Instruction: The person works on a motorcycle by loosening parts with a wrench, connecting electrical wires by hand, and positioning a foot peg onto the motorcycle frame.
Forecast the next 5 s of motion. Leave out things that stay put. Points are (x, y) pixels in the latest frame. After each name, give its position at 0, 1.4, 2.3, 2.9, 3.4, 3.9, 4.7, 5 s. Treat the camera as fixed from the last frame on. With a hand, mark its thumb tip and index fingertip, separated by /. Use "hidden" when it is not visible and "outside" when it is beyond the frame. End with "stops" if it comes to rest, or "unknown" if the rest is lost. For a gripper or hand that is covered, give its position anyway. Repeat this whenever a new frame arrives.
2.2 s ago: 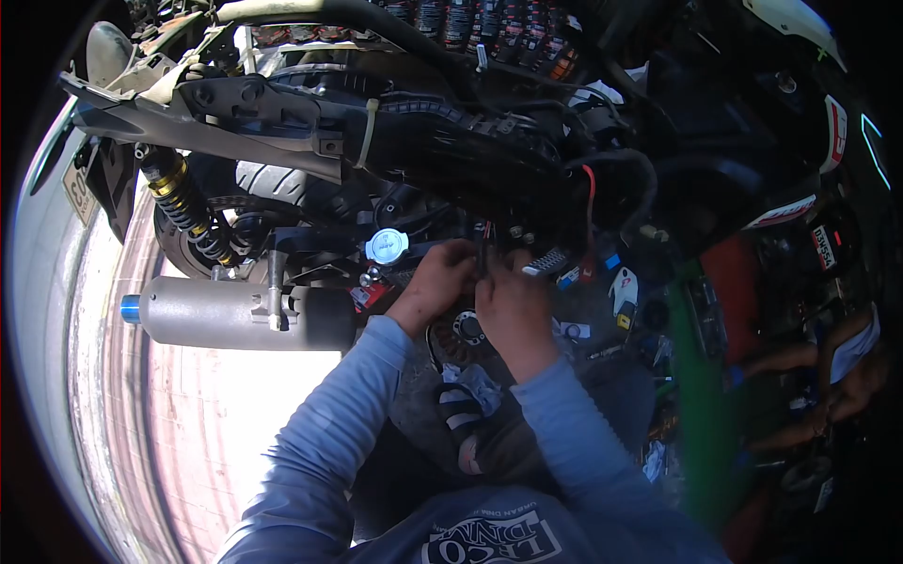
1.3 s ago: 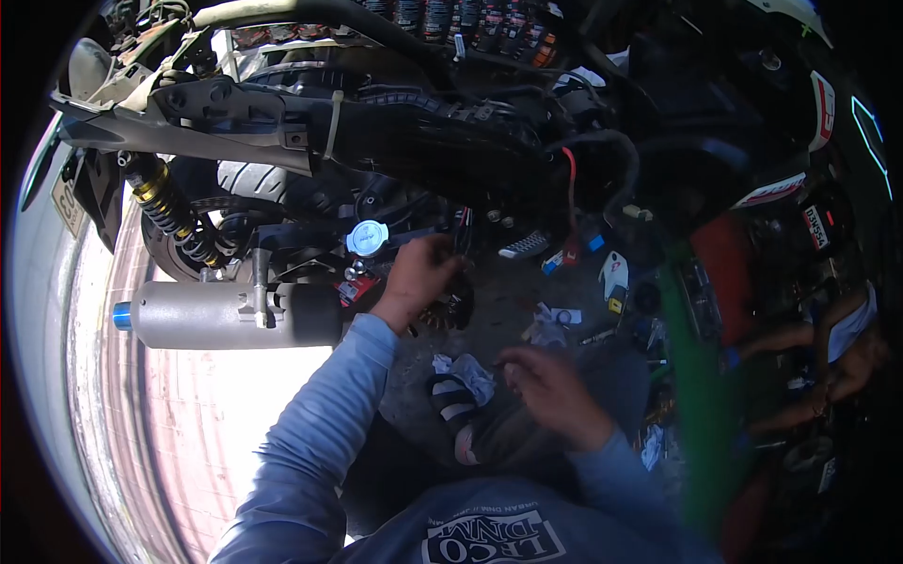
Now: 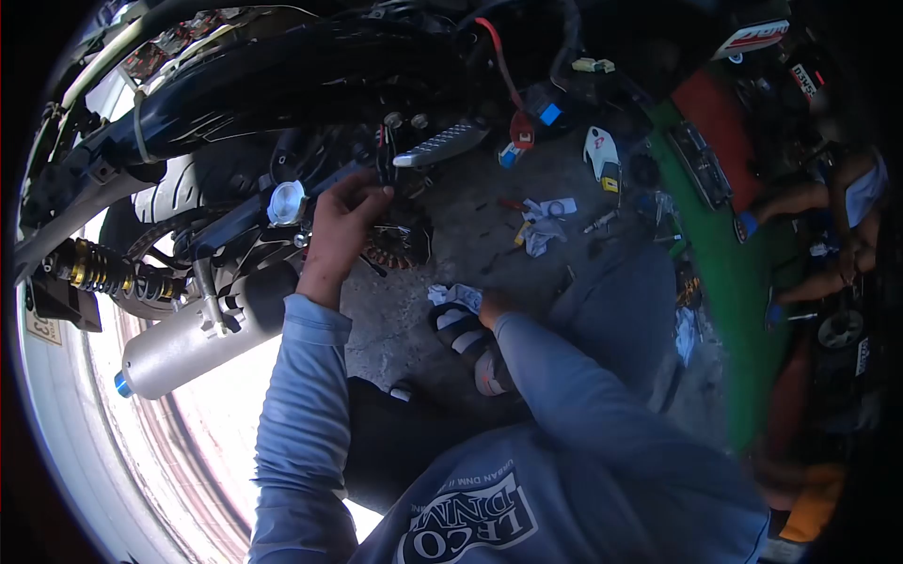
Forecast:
small utility knife with metal blade: hidden hidden (487, 217) (391, 159) (390, 156) (390, 157) (390, 165) (390, 169)
left hand: (385, 197)/(381, 182) (399, 196)/(387, 190) (394, 206)/(393, 189) (390, 196)/(392, 185) (386, 194)/(389, 185) (385, 194)/(388, 183) (376, 191)/(387, 183) (370, 185)/(385, 178)
right hand: (481, 304)/(483, 300) (575, 293)/(579, 288) (504, 230)/(484, 204) (403, 164)/(401, 169) (398, 167)/(396, 167) (398, 169)/(395, 166) (397, 177)/(392, 167) (397, 181)/(392, 167)

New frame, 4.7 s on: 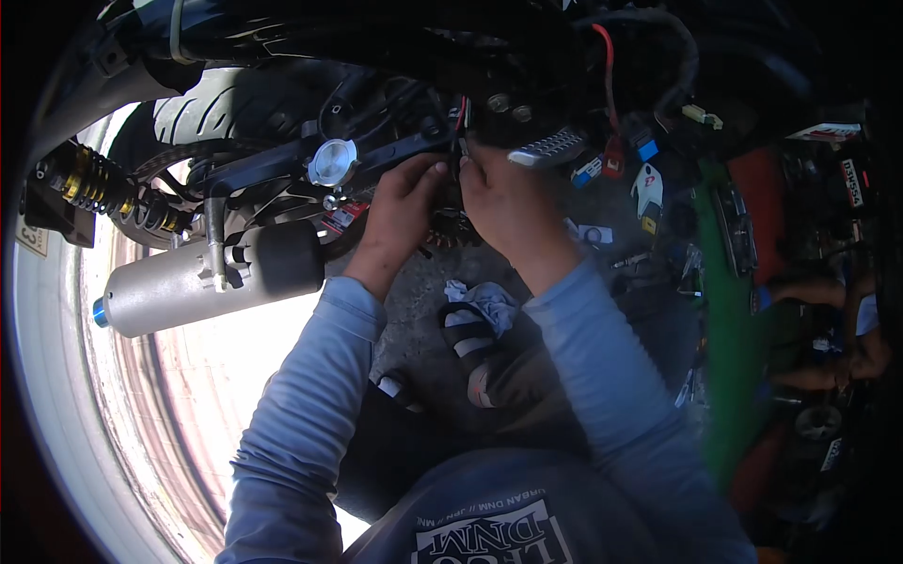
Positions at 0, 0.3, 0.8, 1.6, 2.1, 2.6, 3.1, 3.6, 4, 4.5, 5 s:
small utility knife with metal blade: (464, 149) (464, 154) (463, 159) hidden hidden hidden hidden (453, 178) stops
left hand: (438, 173)/(449, 167) (435, 165)/(450, 161) (430, 168)/(448, 164) (427, 166)/(445, 163) (429, 165)/(447, 162) (433, 166)/(449, 162) (436, 182)/(446, 160) (440, 145)/(428, 115) (450, 144)/(438, 111) stops
right hand: (470, 165)/(463, 151) (471, 170)/(465, 153) (470, 183)/(465, 175) (472, 196)/(471, 163) (471, 200)/(470, 166) (476, 204)/(473, 169) (469, 202)/(466, 166) (463, 204)/(464, 167) (459, 200)/(460, 159) (463, 208)/(464, 164) (465, 208)/(463, 168)

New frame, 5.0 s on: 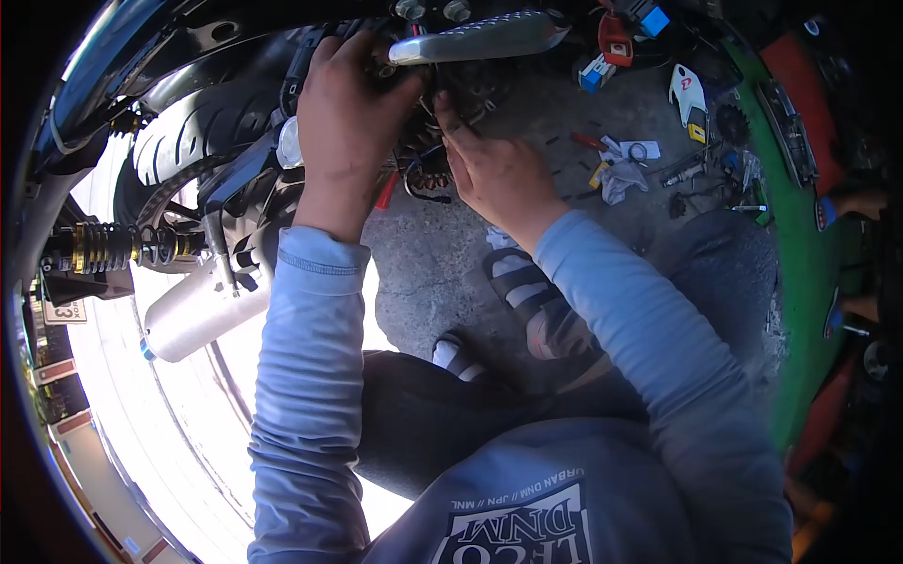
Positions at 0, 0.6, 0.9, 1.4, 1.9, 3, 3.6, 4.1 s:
small utility knife with metal blade: (432, 120) (447, 87) (446, 87) (443, 88) (441, 88) hidden hidden (439, 87)
left hand: (411, 82)/(386, 54) (401, 99)/(391, 59) (412, 100)/(403, 54) (413, 99)/(381, 47) (406, 100)/(408, 53) (403, 97)/(402, 57) (403, 98)/(392, 66) (401, 99)/(382, 69)
right hand: (460, 146)/(442, 102) (456, 99)/(452, 88) (456, 88)/(450, 90) (452, 87)/(446, 92) (452, 99)/(449, 101) (454, 84)/(446, 89) (450, 85)/(448, 96) (452, 94)/(456, 115)

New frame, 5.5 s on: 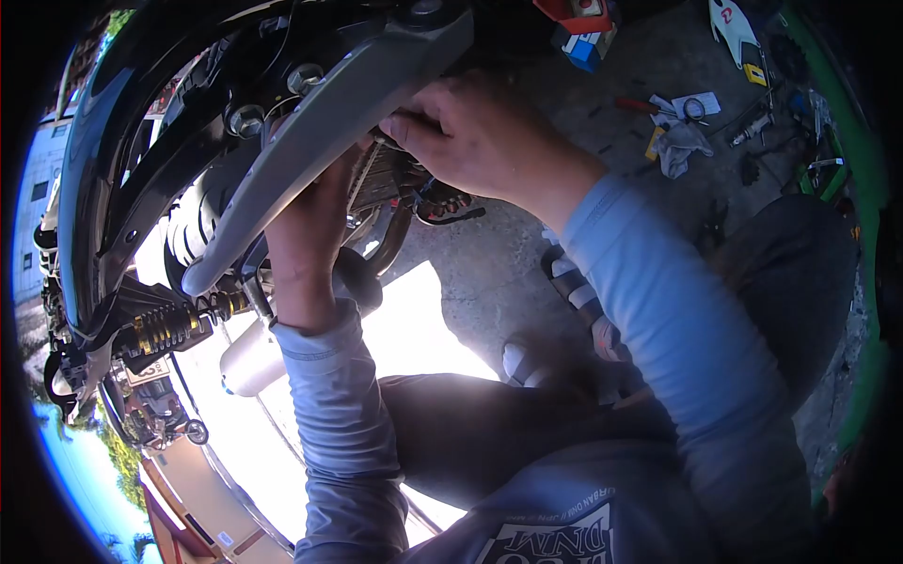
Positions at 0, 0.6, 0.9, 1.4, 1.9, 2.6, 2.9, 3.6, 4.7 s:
small utility knife with metal blade: hidden (387, 129) (390, 130) (397, 135) (404, 136) (421, 142) (423, 142) (423, 130) (417, 132)
black-sleeved bundle of colored wires: (375, 137) (375, 137) (376, 137) (382, 140) (388, 140) (396, 140) stops
left hand: (358, 143)/(333, 130) (354, 147)/(325, 126) (354, 144)/(330, 127) (359, 146)/(338, 119) (364, 144)/(342, 111) (368, 140)/(346, 107) (368, 141)/(348, 109) (381, 132)/(346, 109) (379, 134)/(347, 107)
right hand: (404, 127)/(410, 129) (415, 139)/(420, 139) (421, 138)/(429, 143) (425, 146)/(437, 150) (430, 146)/(437, 147) (445, 150)/(456, 155) (449, 149)/(463, 152) (446, 149)/(449, 148) (439, 143)/(449, 147)

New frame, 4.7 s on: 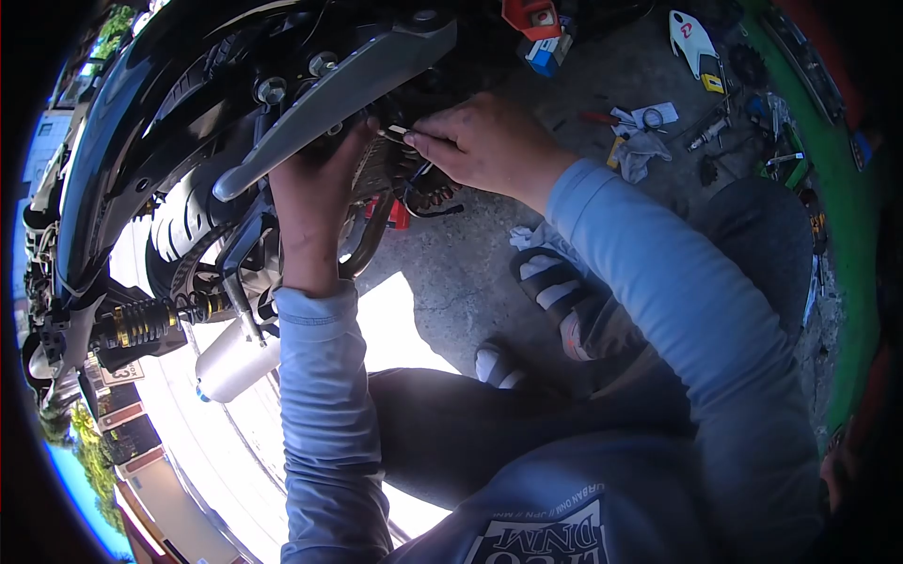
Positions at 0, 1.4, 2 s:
small utility knife with metal blade: (401, 131) (533, 155) hidden
left hand: (368, 131)/(340, 107) (367, 131)/(341, 111) (360, 128)/(308, 107)
right hand: (420, 140)/(428, 146) (547, 163)/(553, 161) (414, 149)/(416, 124)

